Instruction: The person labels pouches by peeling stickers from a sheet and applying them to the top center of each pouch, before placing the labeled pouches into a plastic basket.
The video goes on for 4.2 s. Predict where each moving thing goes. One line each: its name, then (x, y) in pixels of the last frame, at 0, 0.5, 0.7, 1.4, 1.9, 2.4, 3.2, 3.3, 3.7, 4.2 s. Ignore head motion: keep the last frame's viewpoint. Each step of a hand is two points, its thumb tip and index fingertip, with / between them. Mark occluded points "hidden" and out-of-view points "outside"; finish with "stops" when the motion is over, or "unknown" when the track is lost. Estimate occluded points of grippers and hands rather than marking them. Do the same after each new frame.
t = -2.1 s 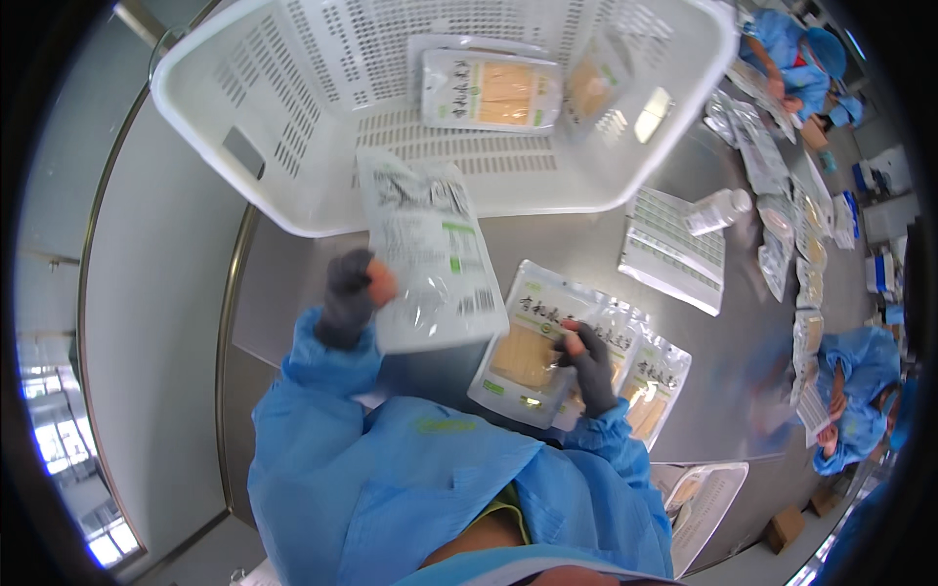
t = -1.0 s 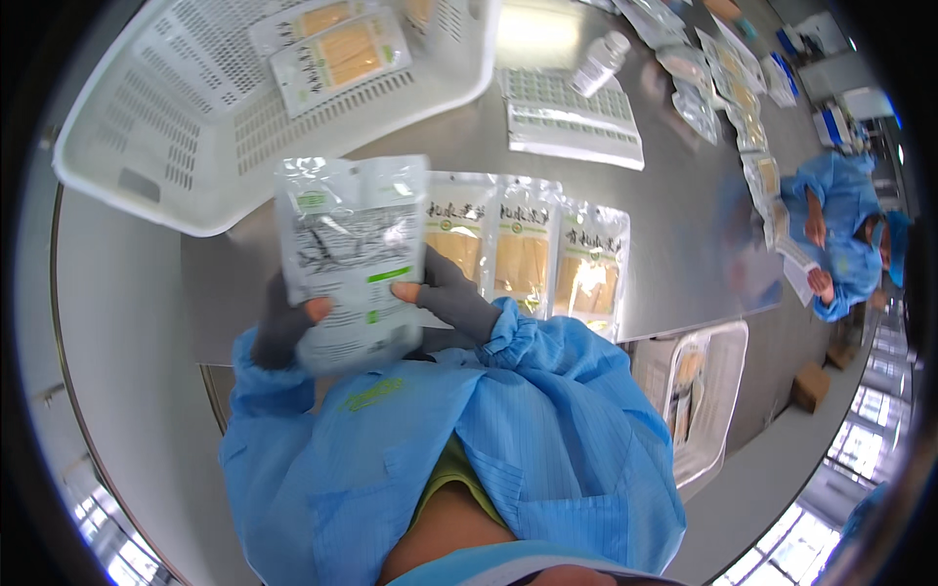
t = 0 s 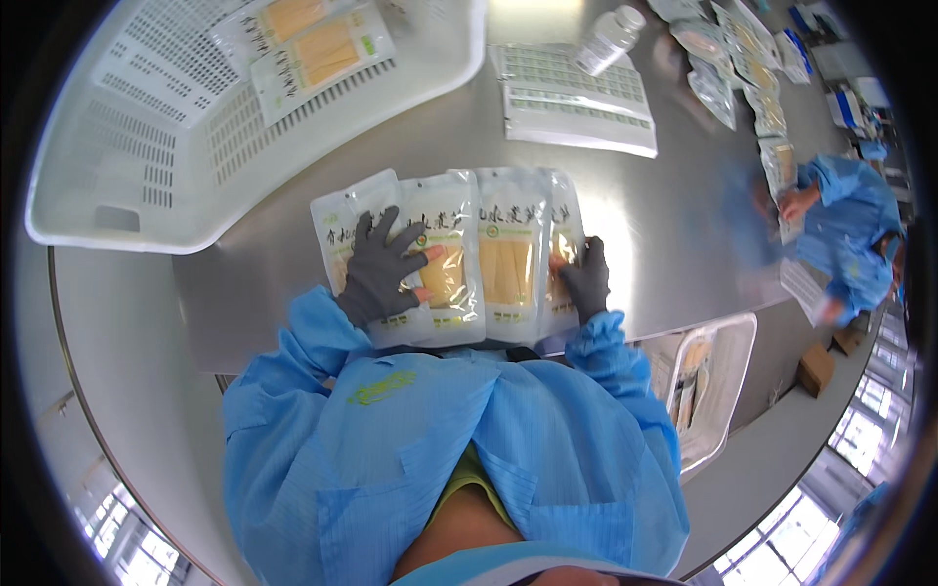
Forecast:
bamboo shoot pouch: (443, 258) (423, 255) (424, 250) (416, 254) (416, 254) (416, 254) (416, 254) (416, 254) (416, 254) (419, 266)
bamboo shoot pouch: (510, 256) (499, 229) (501, 221) (489, 242) (489, 242) (489, 242) (489, 242) (489, 242) (489, 242) (497, 251)
bamboo shoot pouch: (558, 252) (560, 246) (560, 246) (560, 246) (560, 246) (560, 246) (548, 259) (548, 258) (560, 262) (577, 260)
bamboo shoot pouch: (322, 60) (322, 60) (319, 58) (345, 113) (497, 274) (651, 255) (631, 259) (632, 257) (637, 252) (652, 241)
left hand: (426, 297)/(435, 253) (357, 99)/(351, 94) (331, 71)/(354, 70) (329, 163)/(344, 161) (489, 212)/(569, 207) (612, 263)/(594, 234) (573, 279)/(577, 268) (573, 274)/(575, 265) (595, 280)/(598, 278) (483, 278)/(482, 237)
right hand: (553, 258)/(580, 248) (443, 289)/(454, 234) (441, 290)/(451, 234) (491, 234)/(491, 184) (513, 344)/(507, 335) (621, 325)/(631, 300) (662, 289)/(685, 269) (661, 282)/(683, 259) (610, 255)/(618, 215) (615, 252)/(621, 215)

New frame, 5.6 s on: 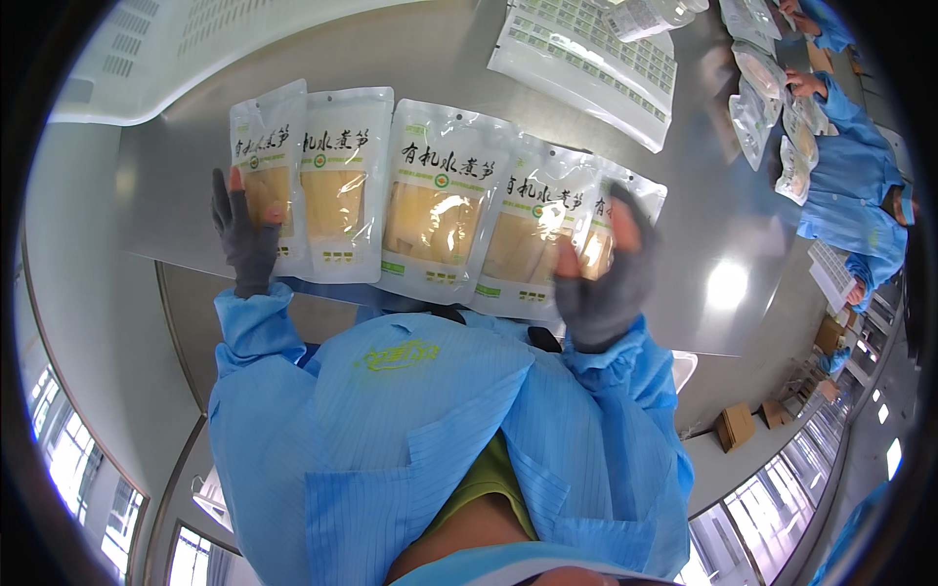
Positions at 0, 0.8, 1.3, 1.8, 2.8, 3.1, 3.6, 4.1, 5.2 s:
bamboo shoot pouch: (270, 179) (258, 171) (254, 164) stops
bamboo shoot pouch: (343, 186) (340, 178) (338, 152) stops
bamboo shoot pouch: (441, 202) (441, 202) (457, 197) (464, 164) stops
bamboo shoot pouch: (533, 230) (539, 219) (536, 229) (529, 211) (536, 232) (543, 230) (545, 229) (548, 230) (551, 216)
bamboo shoot pouch: (613, 234) (613, 234) (609, 241) (592, 247) (607, 244) (609, 241) (612, 240) (614, 240) (651, 224)
left hand: (279, 202)/(235, 167) (314, 165)/(281, 118) (476, 228)/(479, 163) (559, 292)/(594, 248) (562, 234)/(597, 208) (562, 235)/(596, 210) (562, 234)/(594, 203) (561, 231)/(593, 195) (574, 292)/(594, 274)
right hand: (562, 236)/(606, 196) (472, 257)/(483, 210) (568, 235)/(590, 210) (628, 141)/(634, 120) (632, 193)/(624, 193) (619, 195)/(620, 198) (613, 195)/(615, 196) (612, 196)/(630, 176) (580, 105)/(587, 89)

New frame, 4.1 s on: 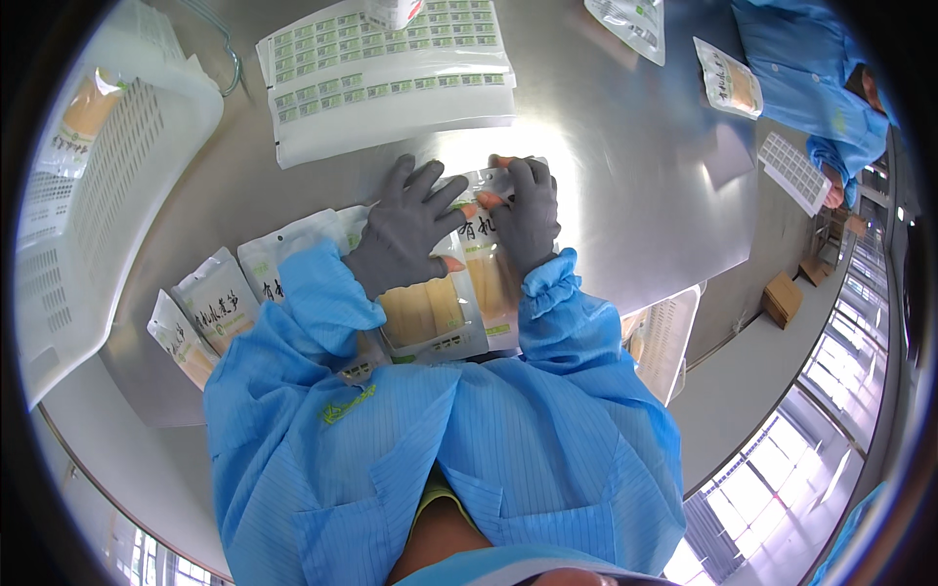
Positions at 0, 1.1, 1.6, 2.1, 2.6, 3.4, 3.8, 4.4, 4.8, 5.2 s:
bamboo shoot pouch: (296, 274) (296, 274) (296, 274) (296, 274) (296, 274) (314, 314) (353, 319) (341, 320) (329, 318) (328, 315)
bamboo shoot pouch: (424, 286) (438, 255) (428, 278) (426, 276) (425, 277) (428, 282) (455, 253) stops
bamboo shoot pouch: (504, 255) (530, 231) stops
small green sticker: hidden (365, 119) (420, 212) (412, 217) hidden hidden hidden hidden hidden hidden
small green sticker: hidden hidden hidden hidden hidden hidden hidden (340, 222) (347, 241) (346, 243)
left hand: (450, 268)/(465, 211) (495, 316)/(507, 290) (386, 289)/(414, 245) (383, 288)/(413, 244) (385, 275)/(388, 231) (381, 315)/(381, 307) (403, 330)/(416, 297) (341, 305)/(350, 246) (322, 310)/(342, 267) (326, 312)/(346, 263)
right hand: (492, 196)/(500, 164) (386, 139)/(382, 117) (427, 205)/(432, 202) (422, 214)/(428, 205) (420, 212)/(420, 173) (405, 211)/(412, 157) (382, 103)/(369, 76) (349, 208)/(345, 207) (354, 237)/(359, 235) (353, 240)/(359, 235)

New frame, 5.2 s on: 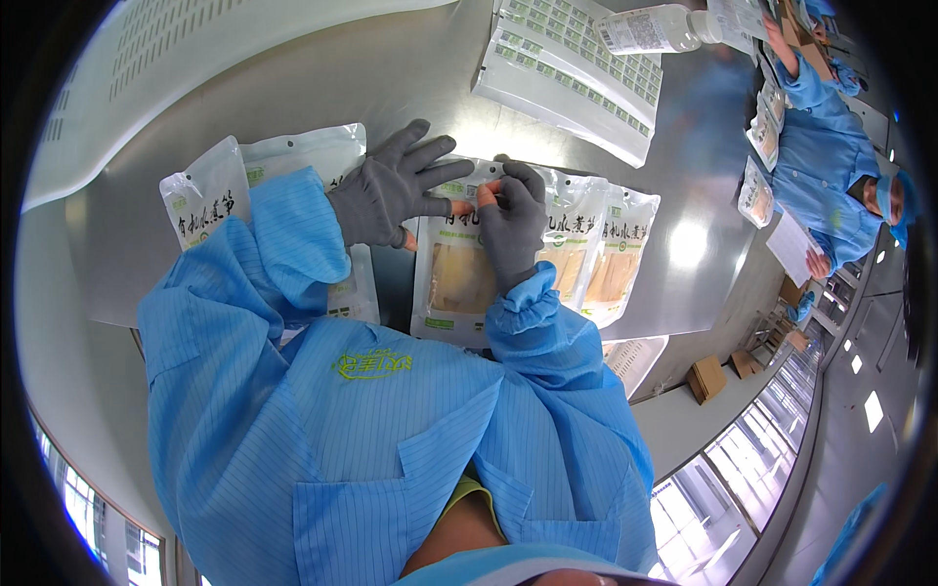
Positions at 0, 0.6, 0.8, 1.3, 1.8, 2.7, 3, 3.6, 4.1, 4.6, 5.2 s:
bamboo shoot pouch: (208, 209) (208, 209) (208, 209) (208, 209) (208, 209) (208, 209) (208, 209) (208, 209) (224, 248) (279, 260) (265, 275)
bamboo shoot pouch: (311, 217) (311, 217) (311, 217) (318, 241) (392, 273) (361, 268) (363, 266) (369, 263) (376, 266) (393, 232) (393, 232)
bamboo shoot pouch: (463, 252) (464, 255) (470, 258) (474, 259) (491, 241) stops
left hand: (408, 249)/(452, 209) (417, 237)/(454, 197) (419, 232)/(444, 195) (371, 273)/(374, 262) (404, 280)/(412, 259) (345, 263)/(378, 206) (341, 259)/(374, 208) (344, 239)/(355, 200) (301, 274)/(290, 253) (365, 291)/(358, 272) (273, 256)/(291, 203)
right hand: (482, 191)/(488, 189) (487, 187)/(510, 160) (489, 187)/(511, 151) (471, 175)/(509, 136) (527, 84)/(527, 55) (389, 181)/(397, 179) (385, 182)/(393, 177) (389, 177)/(405, 148) (367, 186)/(400, 124) (521, 74)/(531, 41) (273, 179)/(273, 174)

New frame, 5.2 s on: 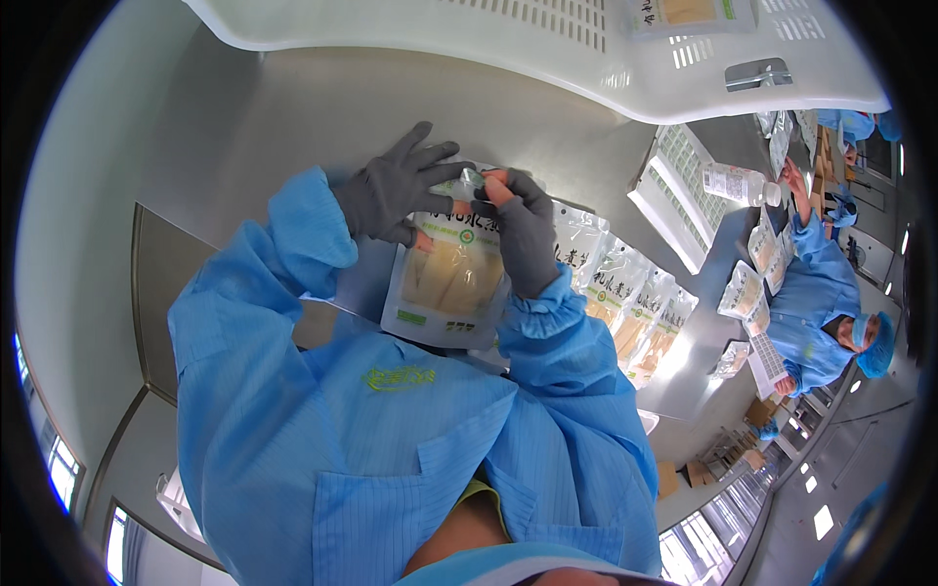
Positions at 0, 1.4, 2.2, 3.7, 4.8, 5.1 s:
bamboo shoot pouch: (451, 256) (448, 250) (454, 258) (557, 322) (571, 372) (570, 360)
bamboo shoot pouch: (664, 335) (664, 335) (664, 335) (646, 311) (660, 342) (660, 342)
small green sticker: (473, 179) (469, 196) hidden (569, 259) (575, 319) (572, 305)
left hand: (417, 242)/(458, 204) (416, 232)/(445, 195) (387, 257)/(378, 231) (511, 337)/(521, 295) (584, 291)/(580, 281) (566, 277)/(560, 263)
right hand: (492, 181)/(483, 175) (488, 187)/(499, 182) (457, 183)/(497, 161) (667, 328)/(670, 324) (619, 328)/(616, 312) (621, 323)/(617, 309)

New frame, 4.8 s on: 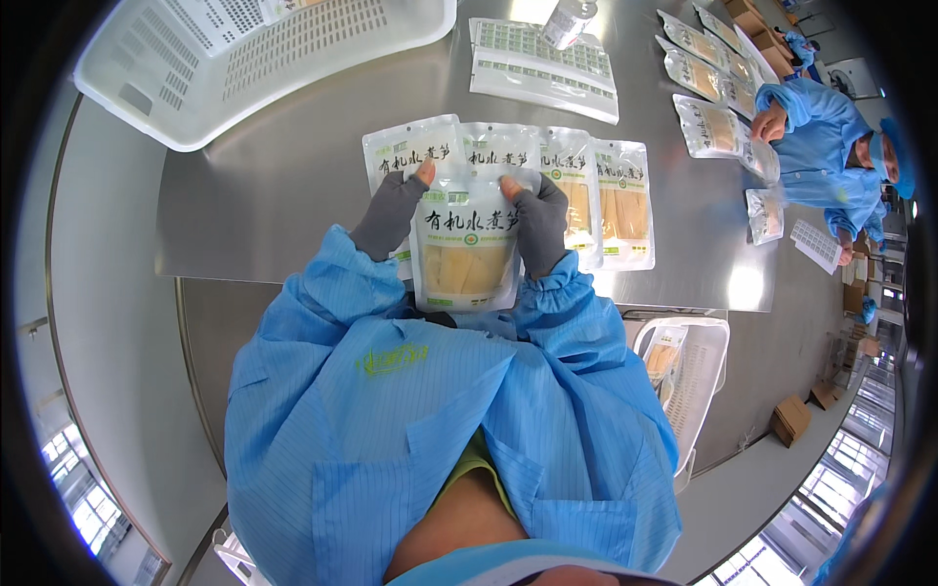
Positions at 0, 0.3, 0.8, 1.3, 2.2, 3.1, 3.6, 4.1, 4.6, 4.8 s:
bamboo shoot pouch: (467, 240) (471, 236) (471, 231) (472, 231) (442, 226) (425, 218) (428, 216) (406, 203) (414, 199) (420, 195)
bamboo shoot pouch: (412, 176) (412, 176) (412, 176) (412, 176) (412, 176) (412, 176) (412, 176) (412, 176) (463, 171) (463, 190)
bamboo shoot pouch: (506, 164) (506, 164) (506, 164) (506, 164) (506, 164) (506, 164) (506, 164) (506, 164) (506, 164) (486, 182)
bamboo shoot pouch: (570, 198) (570, 198) (570, 198) (570, 198) (570, 198) (570, 198) (570, 198) (570, 198) (566, 197) (542, 192)
bamboo shoot pouch: (623, 205) (623, 205) (623, 205) (623, 205) (623, 205) (623, 205) (623, 205) (636, 211) (592, 184) (566, 179)
small green sticker: (457, 198) (460, 194) (461, 189) (464, 190) (431, 195) (412, 181) (415, 179) (382, 157) (399, 144) (412, 138)
left hand: (431, 162)/(448, 167) (434, 172)/(444, 174) (448, 184)/(456, 173) (444, 176)/(457, 170) (405, 221)/(425, 210) (377, 174)/(414, 169) (379, 175)/(412, 170) (332, 154)/(345, 149) (384, 194)/(387, 192) (396, 189)/(392, 183)
right hand: (506, 181)/(504, 174) (510, 178)/(508, 174) (510, 175)/(506, 172) (513, 173)/(508, 171) (471, 163)/(469, 166) (423, 177)/(474, 116) (417, 184)/(469, 115) (651, 220)/(658, 227) (596, 195)/(581, 193) (566, 207)/(562, 192)

